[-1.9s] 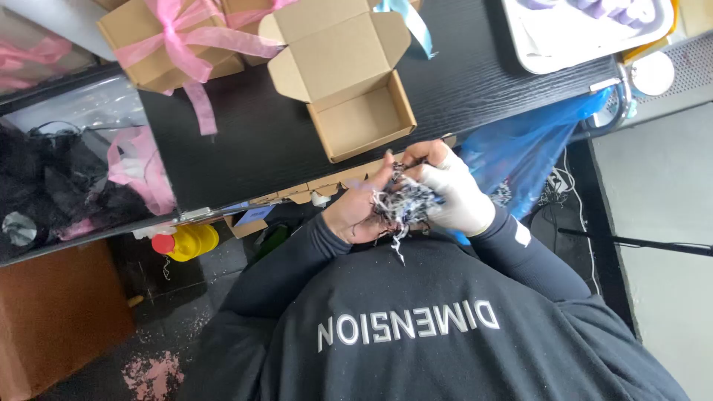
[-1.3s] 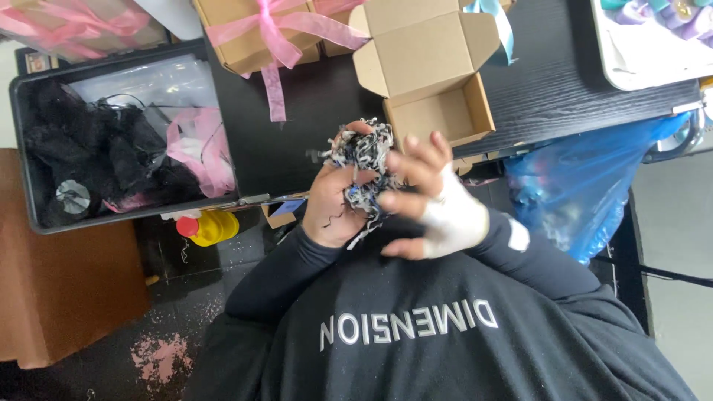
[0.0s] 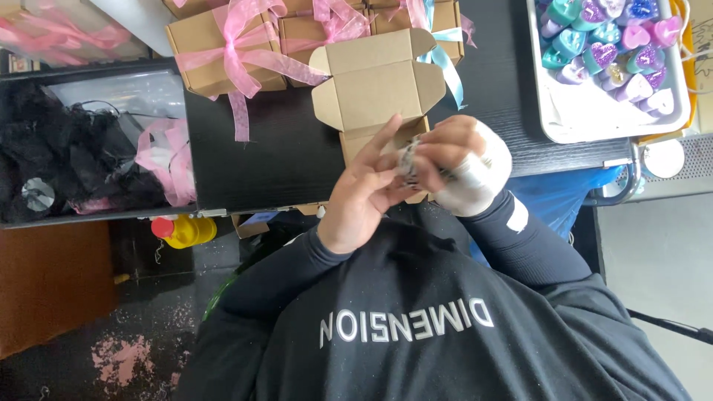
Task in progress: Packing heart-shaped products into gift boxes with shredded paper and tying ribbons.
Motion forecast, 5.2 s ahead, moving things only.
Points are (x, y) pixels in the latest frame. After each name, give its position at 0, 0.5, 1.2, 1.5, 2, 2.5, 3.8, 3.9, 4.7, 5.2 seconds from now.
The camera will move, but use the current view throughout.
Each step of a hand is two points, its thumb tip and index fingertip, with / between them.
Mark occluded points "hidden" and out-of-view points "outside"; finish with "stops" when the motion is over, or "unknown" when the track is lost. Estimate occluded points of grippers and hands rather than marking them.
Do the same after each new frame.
black and white shredded paper: (410, 164) (397, 164) (404, 140) (410, 162) (396, 159) (402, 169) (406, 175) (408, 177) (418, 172) (406, 172)
open cardboard gift box: (381, 118) (381, 118) (381, 118) (381, 118) (404, 127) (403, 133) (417, 139) (417, 141) (415, 134) (410, 135)
left hand: (382, 173)/(399, 123) (403, 142)/(450, 120) (420, 146)/(396, 107) (424, 200)/(428, 128) (402, 216)/(397, 174) (391, 212)/(376, 193) (405, 217)/(384, 191) (407, 212)/(384, 191) (407, 209)/(407, 184) (403, 212)/(380, 201)
right hand: (416, 156)/(425, 149) (386, 192)/(381, 173) (415, 190)/(434, 169) (422, 199)/(445, 178) (401, 224)/(405, 176) (421, 224)/(428, 178) (421, 240)/(417, 175) (423, 231)/(425, 174) (428, 214)/(439, 184) (419, 208)/(437, 169)

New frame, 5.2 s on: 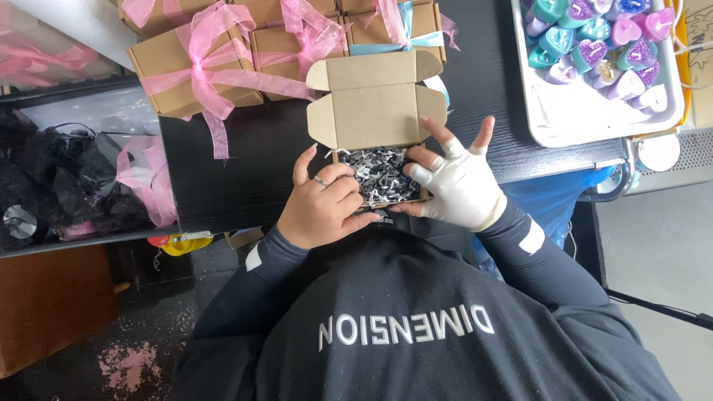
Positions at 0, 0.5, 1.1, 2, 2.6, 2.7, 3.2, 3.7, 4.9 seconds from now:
black and white shredded paper: (378, 176) (379, 171) (380, 169) (381, 169) (381, 170) (379, 170) (383, 168) (374, 173) (363, 168)
open cardboard gift box: (378, 138) (377, 135) (370, 135) (368, 138) (369, 138) (368, 138) (365, 138) (360, 139) (348, 134)
left hand: (378, 216)/(354, 206) (379, 208)/(377, 191) (377, 206)/(370, 191) (377, 207)/(371, 192) (376, 206)/(370, 193) (378, 207)/(372, 192) (374, 207)/(374, 191) (365, 197)/(351, 158) (333, 200)/(313, 157)
right hand: (396, 210)/(412, 170) (402, 208)/(404, 191) (394, 207)/(402, 197) (402, 220)/(421, 178) (395, 211)/(405, 192) (399, 205)/(406, 183) (389, 207)/(407, 182) (379, 217)/(398, 163) (354, 210)/(362, 163)

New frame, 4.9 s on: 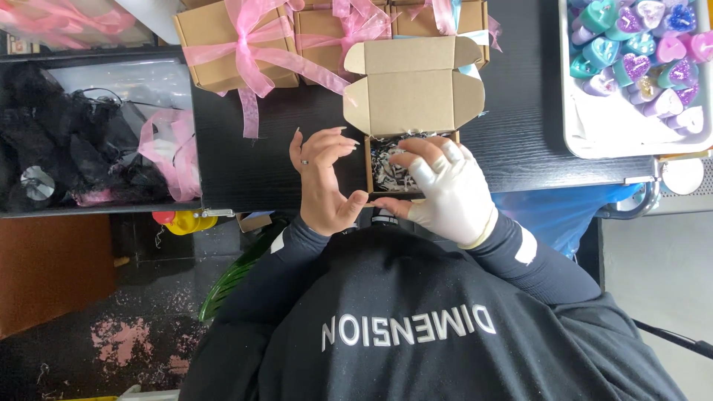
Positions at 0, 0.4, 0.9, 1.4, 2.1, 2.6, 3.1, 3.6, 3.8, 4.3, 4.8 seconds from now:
black and white shredded paper: (399, 164) (410, 156) (403, 157) (400, 157) (402, 153) (389, 153) (387, 154) (402, 160) (404, 162) (394, 151) (399, 148)
open cardboard gift box: (413, 125) (411, 125) (410, 118) (413, 121) (414, 120) (410, 119) (410, 122) (405, 123) (407, 123) (402, 113) (400, 110)
left hand: (365, 193)/(347, 147) (365, 190)/(353, 140) (398, 205)/(382, 156) (409, 200)/(382, 154) (408, 183)/(375, 134) (347, 195)/(348, 150) (394, 196)/(363, 168) (403, 199)/(393, 162) (400, 195)/(396, 156) (391, 185)/(380, 170) (389, 184)/(383, 166)
right hand: (382, 205)/(397, 158) (369, 220)/(377, 163) (402, 204)/(415, 157) (392, 219)/(390, 151) (397, 208)/(399, 170) (375, 215)/(372, 167) (389, 214)/(380, 170) (416, 208)/(420, 175) (401, 206)/(410, 151) (396, 191)/(399, 145) (404, 199)/(408, 170)

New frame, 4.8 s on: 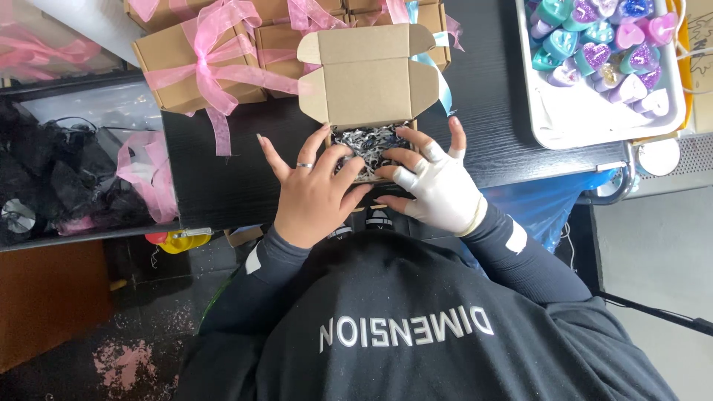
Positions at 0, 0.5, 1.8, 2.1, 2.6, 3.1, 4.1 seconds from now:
open cardboard gift box: (370, 115) (356, 103) stops
purple glitter heart: (596, 55) (596, 55) (596, 55) (589, 64) (561, 96) (399, 188) (406, 222)
white wiping cloth: (570, 108) (570, 108) (570, 108) (585, 106) (585, 122) (429, 205) (411, 204)
left hand: (366, 188)/(358, 171) (375, 180)/(371, 159) (419, 207)/(426, 199) (419, 208)/(423, 198) (406, 193)/(410, 188) (381, 197)/(388, 163) (386, 212)/(371, 154)
right hand: (382, 202)/(382, 173) (441, 168)/(447, 151) (590, 74)/(619, 76) (568, 63)/(603, 68) (541, 106)/(572, 105) (387, 204)/(407, 173) (419, 222)/(407, 192)

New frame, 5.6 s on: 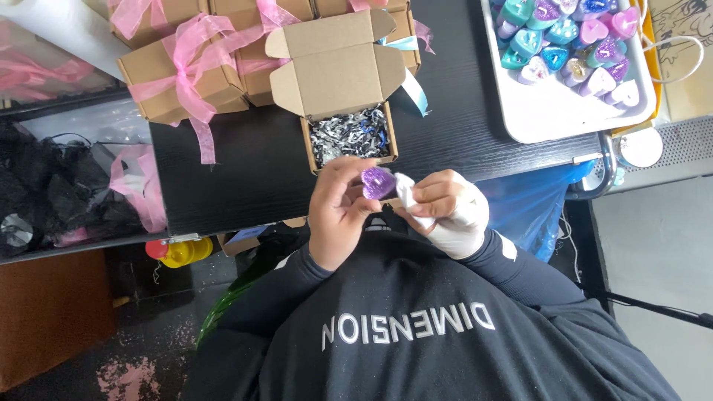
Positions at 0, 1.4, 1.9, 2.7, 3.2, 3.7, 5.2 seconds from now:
purple glitter heart: (378, 183) (303, 171) (290, 168) stops
pale lavender heart: (534, 71) (534, 71) (534, 71) (534, 71) (529, 68) (535, 63) (345, 186)
white wiping cloth: (410, 197) (452, 165) (548, 102) hidden hidden hidden (374, 195)
left hand: (386, 202)/(375, 162) (315, 184)/(305, 151) (297, 177)/(288, 150) (297, 178)/(276, 147) (290, 171)/(277, 149) (287, 170)/(275, 149) (338, 195)/(339, 161)
right hand: (395, 208)/(419, 208) (434, 162)/(440, 160) (546, 101)/(552, 85) (508, 73)/(540, 81) (513, 77)/(550, 78) (527, 71)/(544, 81) (342, 211)/(348, 174)

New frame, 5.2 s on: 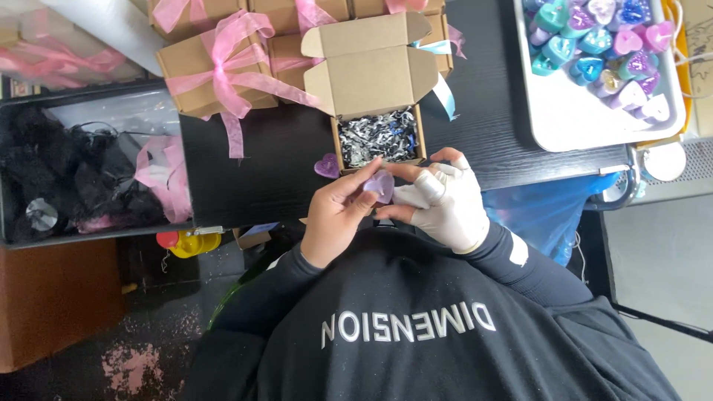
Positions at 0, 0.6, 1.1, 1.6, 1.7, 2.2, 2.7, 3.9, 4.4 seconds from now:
pale lavender heart: (379, 186) (372, 209) (379, 205) (362, 190) (367, 197) (404, 209) (398, 205) (313, 187) (319, 182)
white wiping cloth: (410, 196) (384, 197) (402, 197) (397, 221) (422, 182) (396, 186) (409, 220) (559, 112) (557, 108)
left hand: (375, 194)/(377, 161) (359, 205)/(345, 144) (380, 225)/(380, 173) (348, 202)/(357, 172) (353, 209)/(362, 179) (402, 214)/(405, 186) (399, 225)/(400, 183) (326, 201)/(303, 178) (310, 197)/(285, 171)
right hand: (380, 211)/(389, 174) (386, 217)/(371, 190) (395, 204)/(398, 195) (385, 238)/(379, 226) (413, 192)/(404, 182) (416, 225)/(381, 199) (419, 209)/(405, 228) (552, 127)/(558, 120) (436, 150)/(442, 157)

